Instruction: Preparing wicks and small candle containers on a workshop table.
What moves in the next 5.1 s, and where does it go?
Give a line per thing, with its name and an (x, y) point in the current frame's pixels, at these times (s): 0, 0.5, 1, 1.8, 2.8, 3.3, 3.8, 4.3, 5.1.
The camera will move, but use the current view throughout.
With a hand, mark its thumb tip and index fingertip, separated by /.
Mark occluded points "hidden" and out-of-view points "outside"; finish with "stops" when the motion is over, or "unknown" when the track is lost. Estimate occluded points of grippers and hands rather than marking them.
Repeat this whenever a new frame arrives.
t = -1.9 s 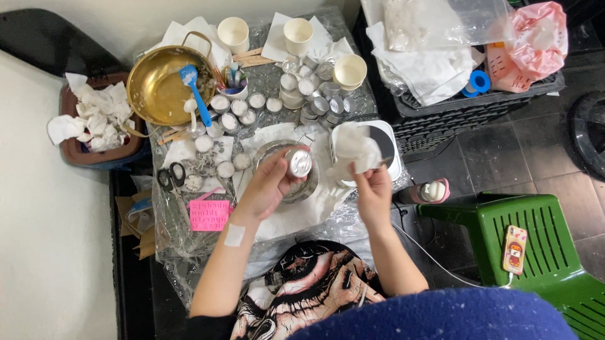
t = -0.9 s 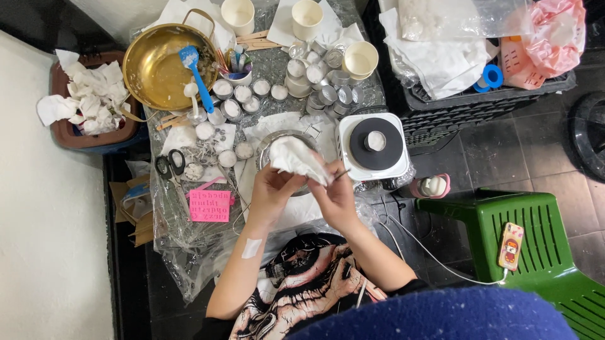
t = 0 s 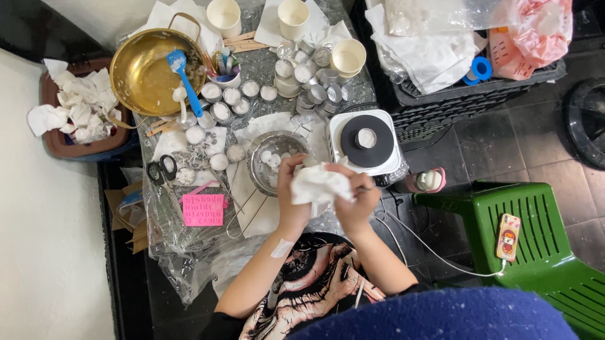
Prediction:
aluminium tealight cup with wax: hidden (372, 160) (378, 148) stops
crumpled white tissue: (320, 185) (487, 168) (436, 156) (227, 174) (231, 174) (231, 174) (231, 175) (246, 185) (385, 87)
thin metal spatula: (361, 188) (500, 190) (453, 164) (385, 124) (380, 127) (379, 126) (380, 126) (383, 137) hidden
left hand: (321, 175)/(306, 161) (377, 173)/(369, 149) (380, 178)/(363, 159) (237, 186)/(236, 175) (243, 187)/(240, 174) (243, 187)/(240, 174) (241, 186)/(240, 176) (248, 188)/(237, 175) (280, 199)/(277, 177)
right hand: (333, 183)/(351, 192) (459, 168)/(476, 167) (405, 164)/(420, 153) (389, 127)/(389, 122) (382, 129)/(382, 124) (382, 129)/(381, 124) (382, 129)/(381, 124) (385, 142)/(386, 136) (400, 99)/(418, 101)

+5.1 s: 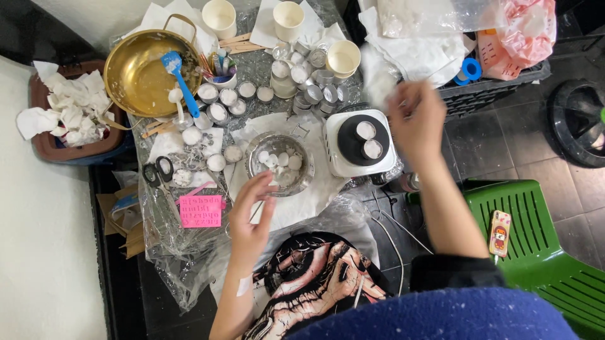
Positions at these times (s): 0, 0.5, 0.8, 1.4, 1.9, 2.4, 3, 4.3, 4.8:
crumpled white tissue: (380, 85) (423, 58) (431, 54) stops
thin metal spatula: hidden hidden hidden hidden (196, 207) (228, 200) (228, 200) hidden hidden
metal strainer with wax pieces: (280, 163) (280, 163) (280, 163) (280, 163) (280, 163) (274, 161) (268, 155) stops
left hand: (275, 200)/(271, 178) (238, 209)/(244, 195) (205, 204)/(209, 194) (263, 190)/(260, 174) (191, 192)/(187, 186) (214, 181)/(194, 171) (218, 187)/(210, 175) (237, 180)/(227, 170) (219, 185)/(212, 175)
right hand: (391, 99)/(408, 101) (440, 45)/(442, 45) (443, 45)/(456, 37) (284, 190)/(280, 182) (241, 249)/(225, 233) (281, 227)/(292, 213) (290, 208)/(290, 215) (285, 210)/(281, 211) (283, 214)/(279, 212)

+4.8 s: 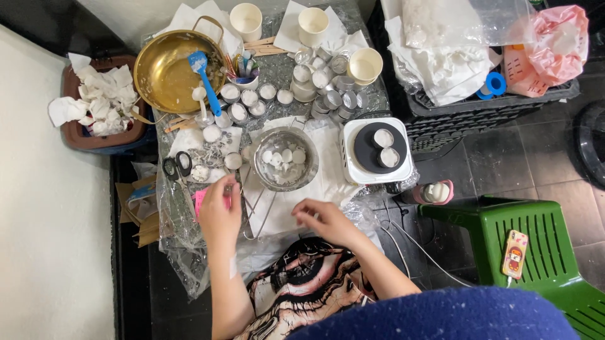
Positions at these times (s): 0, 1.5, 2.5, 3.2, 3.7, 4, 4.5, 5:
metal strainer with wax pieces: (285, 159) (285, 159) (285, 159) (289, 158) (292, 162) (293, 162) stops
left hand: (237, 185)/(230, 175) (243, 195)/(237, 199) (286, 204)/(282, 201) (280, 208)/(265, 191) (269, 206)/(261, 184) (265, 200)/(261, 177) stops
right hand: (296, 219)/(292, 217) (298, 212)/(297, 206) (301, 199)/(296, 188) (424, 157)/(417, 150) (419, 153)/(411, 148) (420, 152)/(411, 147) stops

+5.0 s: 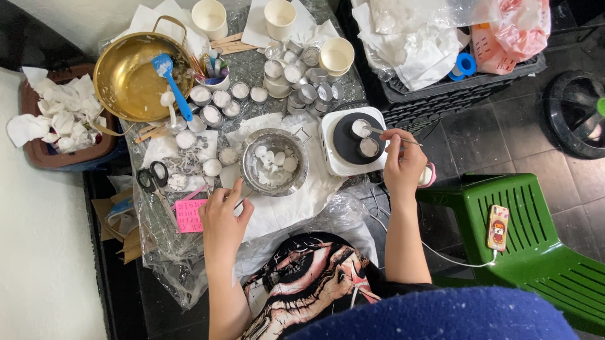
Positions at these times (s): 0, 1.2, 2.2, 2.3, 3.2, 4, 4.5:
thin metal spatula: (392, 136) (393, 138) (288, 184) (291, 187) (284, 179) (312, 164) (399, 130)
left hand: (247, 202)/(241, 180) (250, 202)/(243, 181) (292, 197)/(284, 185) (299, 197)/(291, 189) (276, 182)/(272, 182) (268, 180)/(268, 174) (263, 202)/(241, 180)
right hand: (395, 133)/(386, 133) (398, 136)/(388, 136) (303, 177)/(297, 170) (299, 188)/(289, 176) (296, 172)/(293, 168) (323, 166)/(312, 167) (404, 131)/(401, 128)

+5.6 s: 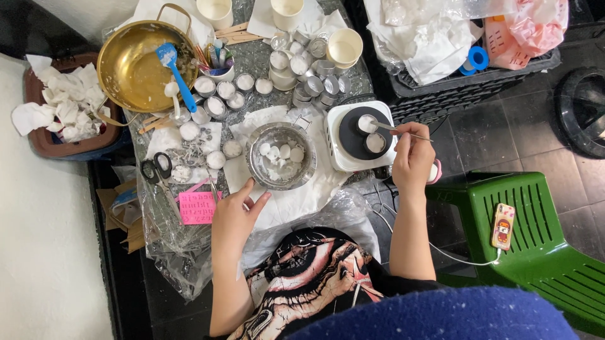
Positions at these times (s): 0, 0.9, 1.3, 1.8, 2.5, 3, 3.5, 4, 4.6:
thin metal spatula: (401, 131) (402, 131) (404, 135) (401, 131) (400, 134) (399, 130) (415, 138) (405, 145) (412, 148)
right hand: (406, 133)/(401, 130) (408, 131)/(403, 128) (410, 135)/(404, 132) (406, 131)/(400, 129) (404, 134)/(399, 132) (403, 131)/(395, 129) (419, 137)/(412, 136) (412, 144)/(405, 142) (419, 148)/(413, 147)

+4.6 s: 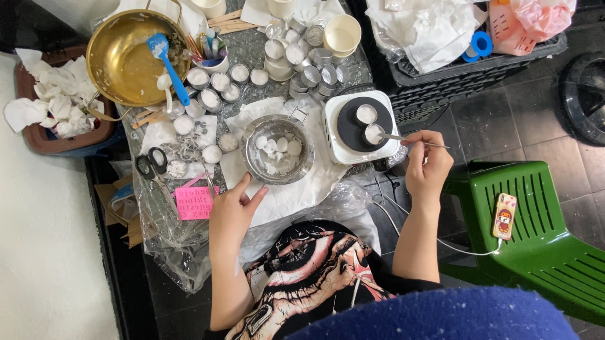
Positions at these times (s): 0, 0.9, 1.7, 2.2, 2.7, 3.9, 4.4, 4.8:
thin metal spatula: (411, 141) (413, 141) (404, 142) (402, 144) (401, 143) stops
right hand: (419, 140)/(412, 139) (422, 140)/(415, 139) (412, 144)/(406, 142) (407, 145)/(401, 144) (407, 144)/(401, 143) (409, 139)/(403, 139) stops

